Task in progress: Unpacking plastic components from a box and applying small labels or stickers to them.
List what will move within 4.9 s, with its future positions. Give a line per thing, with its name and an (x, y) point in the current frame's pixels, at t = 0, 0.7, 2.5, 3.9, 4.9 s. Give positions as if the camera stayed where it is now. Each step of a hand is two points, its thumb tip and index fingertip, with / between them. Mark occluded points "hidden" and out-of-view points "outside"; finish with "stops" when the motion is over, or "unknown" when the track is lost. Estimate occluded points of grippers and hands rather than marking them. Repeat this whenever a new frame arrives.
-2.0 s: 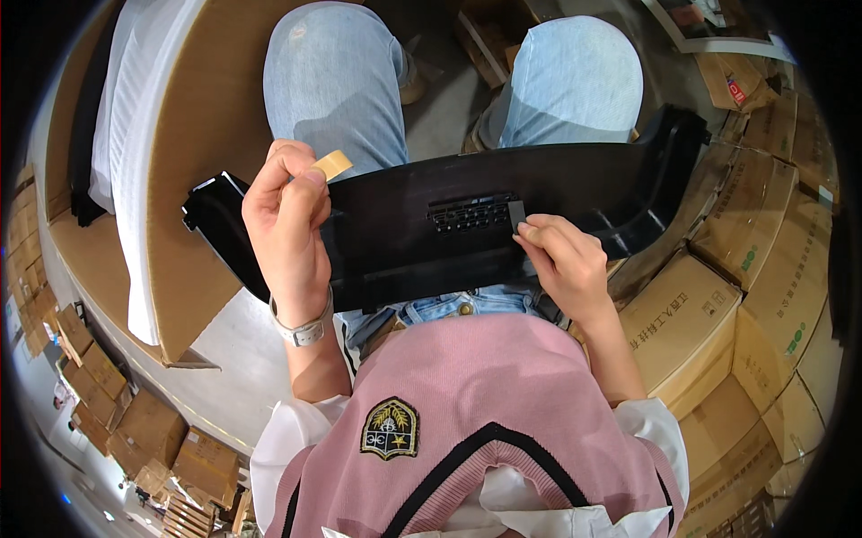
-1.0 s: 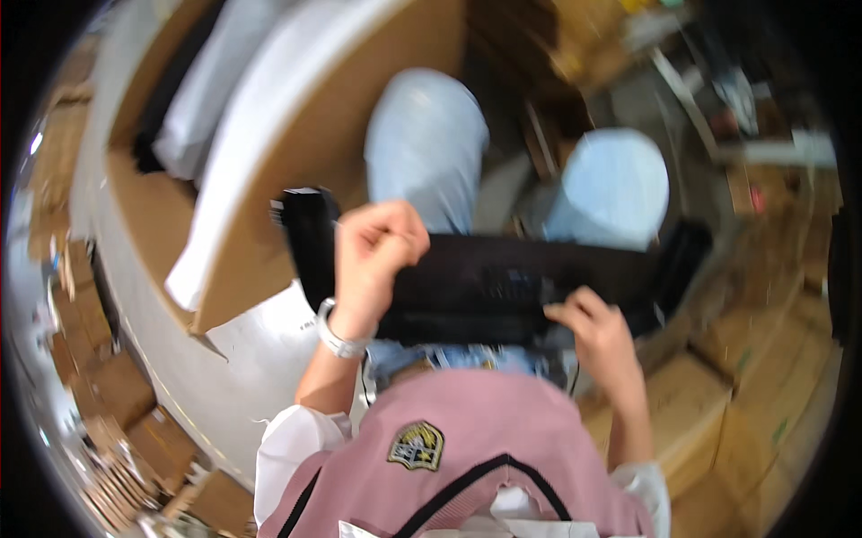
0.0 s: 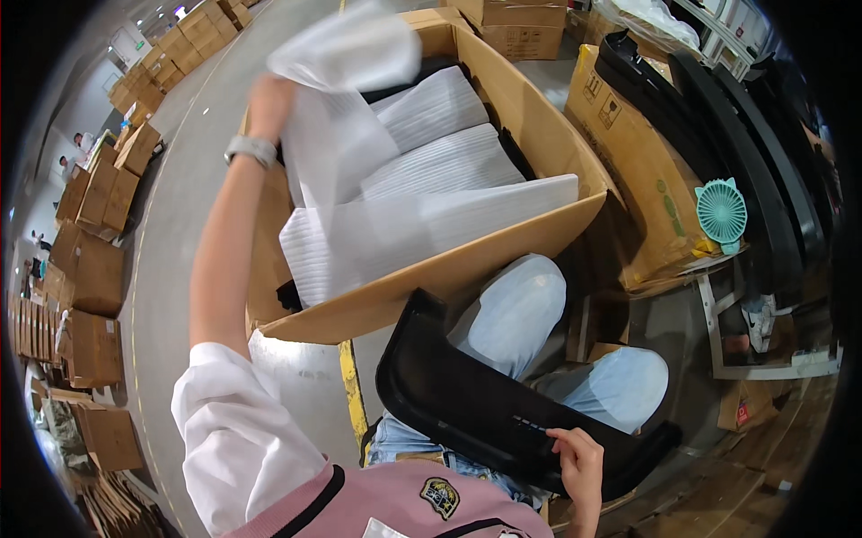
black plastic panel: (492, 410) (495, 417) (509, 424) stops
black plastic panel: hidden hidden hidden (442, 189) (672, 231)
white foam wrapping sheet: (337, 94) (427, 287) (361, 351) (582, 328) (582, 328)
white foam wrapping sheet: (418, 229) (479, 243) (410, 278) hidden hidden
left hand: (304, 83)/(303, 94) (453, 283)/(437, 268) (301, 38)/(340, 87) (597, 211)/(578, 198) (587, 158)/(533, 146)
right hand: (567, 445)/(554, 433) (552, 445)/(541, 433) (429, 429)/(408, 402) (686, 386)/(688, 367) (567, 527)/(566, 527)

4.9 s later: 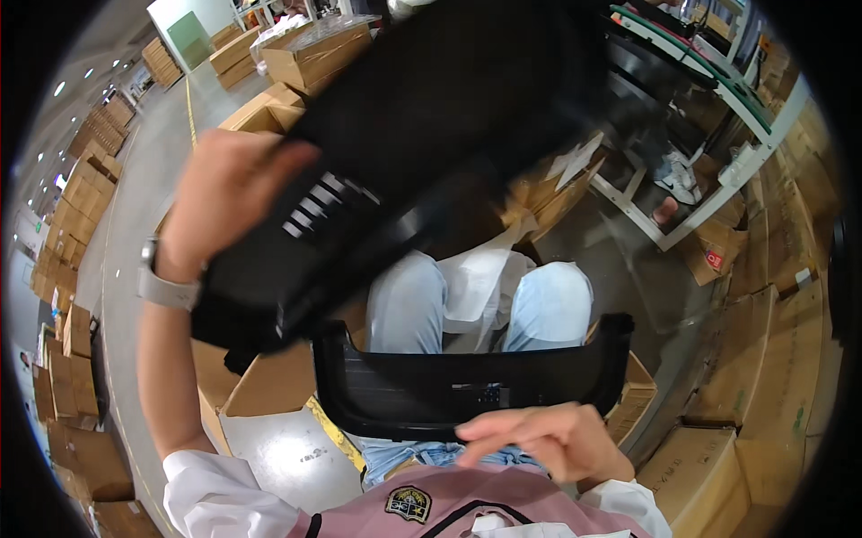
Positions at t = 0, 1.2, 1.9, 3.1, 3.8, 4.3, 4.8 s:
black plastic panel: (397, 155) (468, 402) (468, 402) (468, 402) (468, 403) (488, 406) (477, 390)
small dark gray sticker: hidden (500, 331) (452, 346) (518, 405) stops
yellow sticker backing paper: hidden (506, 335) (460, 350) (415, 351) (418, 353) (420, 382) (415, 439)
left hand: (313, 157)/(283, 174) (471, 346)/(470, 367) (453, 351)/(452, 358) (402, 349)/(402, 360) (405, 350)/(407, 361) (415, 383)/(405, 393) (452, 443)/(420, 445)
right hand: (516, 449)/(496, 446) (507, 337)/(502, 324) (467, 355)/(462, 341) (527, 419)/(529, 416) (522, 423)/(524, 417) (575, 451)/(567, 440) (572, 451)/(569, 435)

